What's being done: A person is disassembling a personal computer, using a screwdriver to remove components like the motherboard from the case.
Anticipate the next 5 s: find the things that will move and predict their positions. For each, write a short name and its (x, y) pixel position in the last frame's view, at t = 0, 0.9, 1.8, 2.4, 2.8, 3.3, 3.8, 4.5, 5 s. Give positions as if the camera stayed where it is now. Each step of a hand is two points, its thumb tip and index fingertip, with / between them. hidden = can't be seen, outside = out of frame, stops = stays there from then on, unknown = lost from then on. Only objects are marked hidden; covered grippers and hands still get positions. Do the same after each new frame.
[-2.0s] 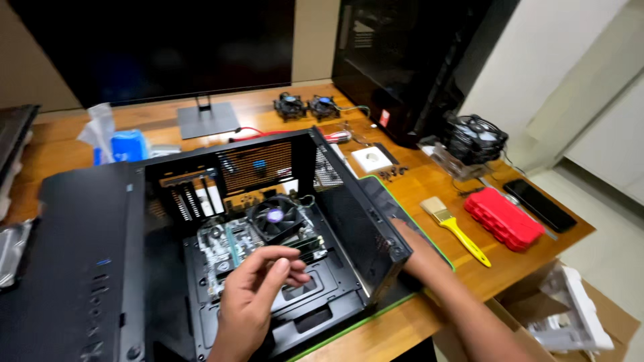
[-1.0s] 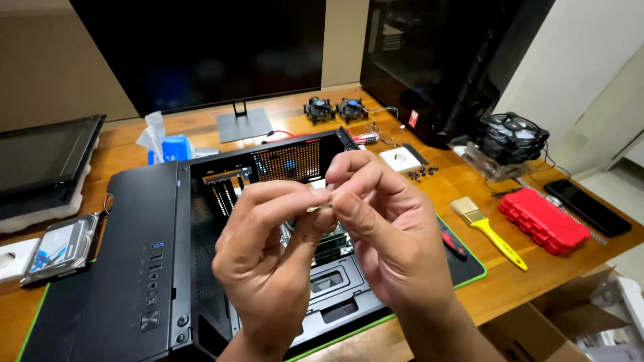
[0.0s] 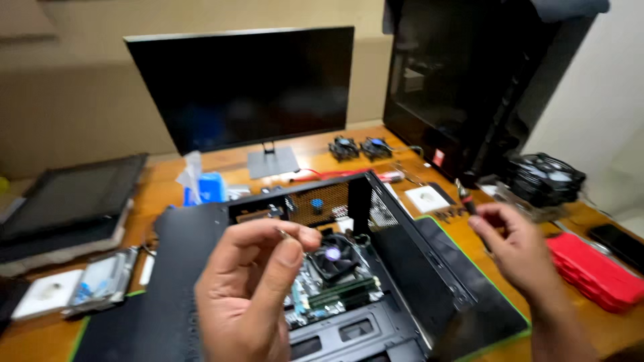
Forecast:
red and black screwdriver: (474, 215) (403, 239) (404, 249) (405, 255) (400, 264) (400, 264) (426, 259) (403, 274) (410, 267)
silver screwdriver bit: (288, 238) (272, 268) (292, 265) (294, 276) (283, 282) (285, 283) (326, 282) hidden hidden
left hand: (292, 247)/(281, 234) (271, 267)/(274, 257) (296, 264)/(294, 255) (287, 275)/(296, 261) (274, 278)/(279, 269) (278, 280)/(282, 270) (331, 287)/(320, 270) (260, 290)/(248, 297) (305, 289)/(280, 304)
right hand: (472, 225)/(472, 222) (403, 255)/(398, 223) (399, 267)/(390, 235) (401, 269)/(386, 244) (399, 282)/(379, 253) (396, 282)/(377, 252) (432, 267)/(417, 240) (426, 276)/(412, 253) (436, 268)/(422, 251)

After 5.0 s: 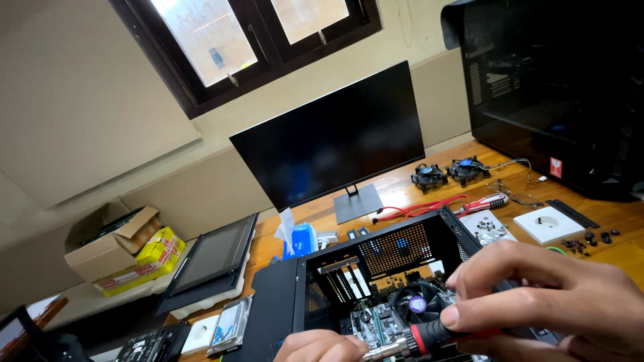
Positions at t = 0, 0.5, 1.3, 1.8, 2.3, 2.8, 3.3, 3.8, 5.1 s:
red and black screwdriver: (459, 333) (462, 337) (399, 325) (413, 340) (428, 357) (410, 330) hidden hidden hidden
silver screwdriver bit: hidden hidden (366, 319) (405, 351) (420, 355) (411, 322) (421, 337) (411, 251) (400, 266)
left hand: (369, 347)/(347, 361) (383, 349)/(376, 343) (364, 328)/(382, 327) outside (415, 353)/(423, 337) (403, 340)/(405, 324) (381, 349)/(390, 325) (376, 258)/(398, 248) (393, 272)/(396, 265)
right hand: (469, 341)/(443, 321) (459, 352)/(449, 330) (407, 328)/(401, 312) (419, 336)/(414, 339) (432, 358)/(428, 356) (427, 326)/(419, 329) (439, 333)/(434, 328) (427, 255)/(425, 249) (413, 266)/(418, 263)

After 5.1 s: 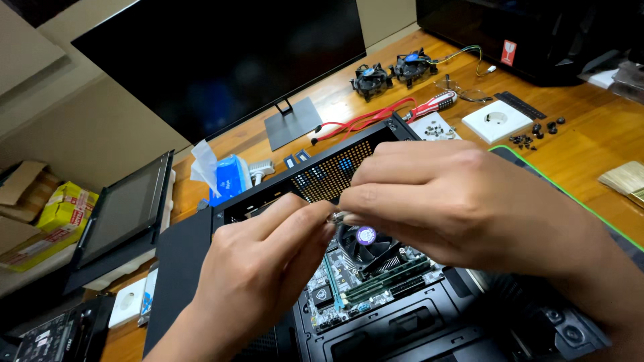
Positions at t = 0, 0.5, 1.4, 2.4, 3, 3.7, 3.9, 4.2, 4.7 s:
red and black screwdriver: hidden hidden (349, 222) (281, 228) (324, 166) (350, 191) (368, 201) (381, 208) (383, 210)
silver screwdriver bit: (337, 216) (334, 221) (337, 210) (257, 197) hidden hidden hidden hidden hidden
left hand: (327, 225)/(331, 213) (325, 236)/(333, 219) (328, 225)/(332, 214) (272, 203)/(304, 212) (236, 181)/(229, 163) (290, 201)/(284, 190) (322, 213)/(313, 209) (337, 223)/(338, 214) (342, 226)/(342, 214)
right hand: (357, 216)/(363, 209) (369, 208)/(346, 212) (362, 211)/(369, 207) (345, 239)/(342, 214) (351, 186)/(339, 186) (353, 200)/(354, 190) (356, 217)/(350, 206) (364, 224)/(369, 216) (368, 226)/(376, 216)

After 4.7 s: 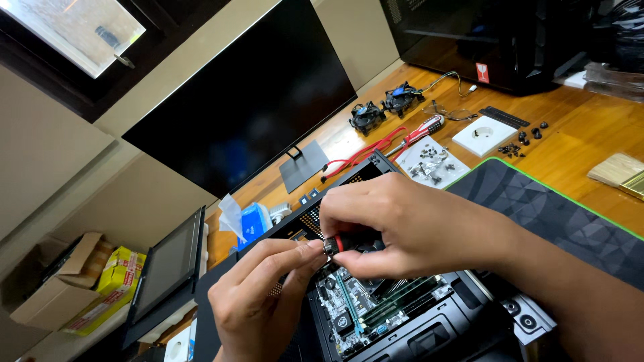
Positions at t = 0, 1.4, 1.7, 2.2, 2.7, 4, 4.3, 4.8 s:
red and black screwdriver: (349, 241) (330, 226) (346, 235) (340, 230) (323, 222) (330, 252) (312, 284) (316, 307)
left hand: (320, 258)/(317, 249) (294, 244)/(288, 238) (318, 249)/(311, 245) (305, 246)/(302, 243) (293, 241)/(290, 235) (333, 297)/(325, 287) (344, 328)/(339, 317) (312, 329)/(315, 294)
right hand: (339, 255)/(343, 247) (329, 238)/(338, 226) (339, 251)/(338, 239) (333, 241)/(340, 240) (330, 227)/(338, 219) (339, 273)/(320, 243) (306, 318)/(292, 291) (315, 311)/(307, 294)

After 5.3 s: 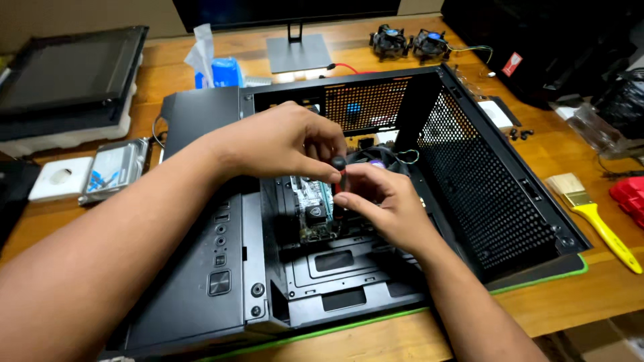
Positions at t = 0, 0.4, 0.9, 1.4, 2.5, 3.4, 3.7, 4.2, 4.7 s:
red and black screwdriver: (338, 185) (339, 187) (341, 194) (340, 197) (339, 204) (336, 204) (336, 199) stops
left hand: (337, 183)/(338, 164) (338, 181)/(340, 163) (343, 188)/(346, 174) (341, 191)/(345, 175) (340, 205)/(342, 186) (350, 200)/(340, 186) (349, 189)/(339, 181) (351, 196)/(341, 182) (351, 198)/(340, 183)
right hand: (339, 197)/(339, 181) (342, 208)/(338, 184) (340, 211)/(343, 196) (339, 212)/(343, 198) (332, 219)/(344, 206) (333, 212)/(336, 207) (335, 211)/(330, 194) (336, 204)/(334, 194) (326, 211)/(337, 193)

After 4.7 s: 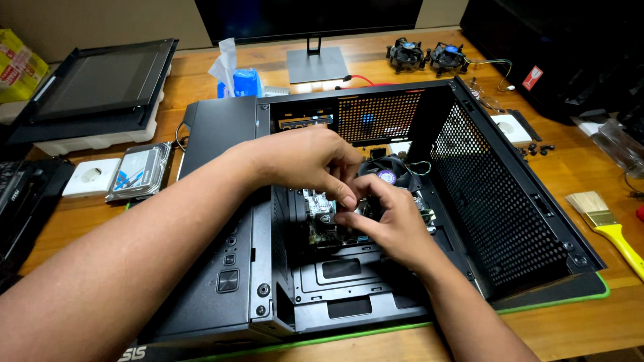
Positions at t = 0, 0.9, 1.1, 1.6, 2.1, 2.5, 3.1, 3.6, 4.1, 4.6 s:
left hand: (360, 206)/(350, 191) (361, 157)/(350, 157) (338, 122)/(330, 123) (337, 128)/(334, 132) (337, 131)/(335, 135) (342, 144)/(338, 146) (351, 189)/(344, 176) (352, 194)/(352, 185) (355, 198)/(352, 188) (355, 203)/(353, 192)
right hand: (335, 218)/(347, 201) (347, 212)/(338, 181) (349, 208)/(339, 172) (340, 212)/(339, 176) (340, 211)/(336, 181) (343, 208)/(342, 179) (343, 208)/(344, 179) (333, 220)/(343, 197) (340, 217)/(341, 198) (337, 220)/(342, 208)

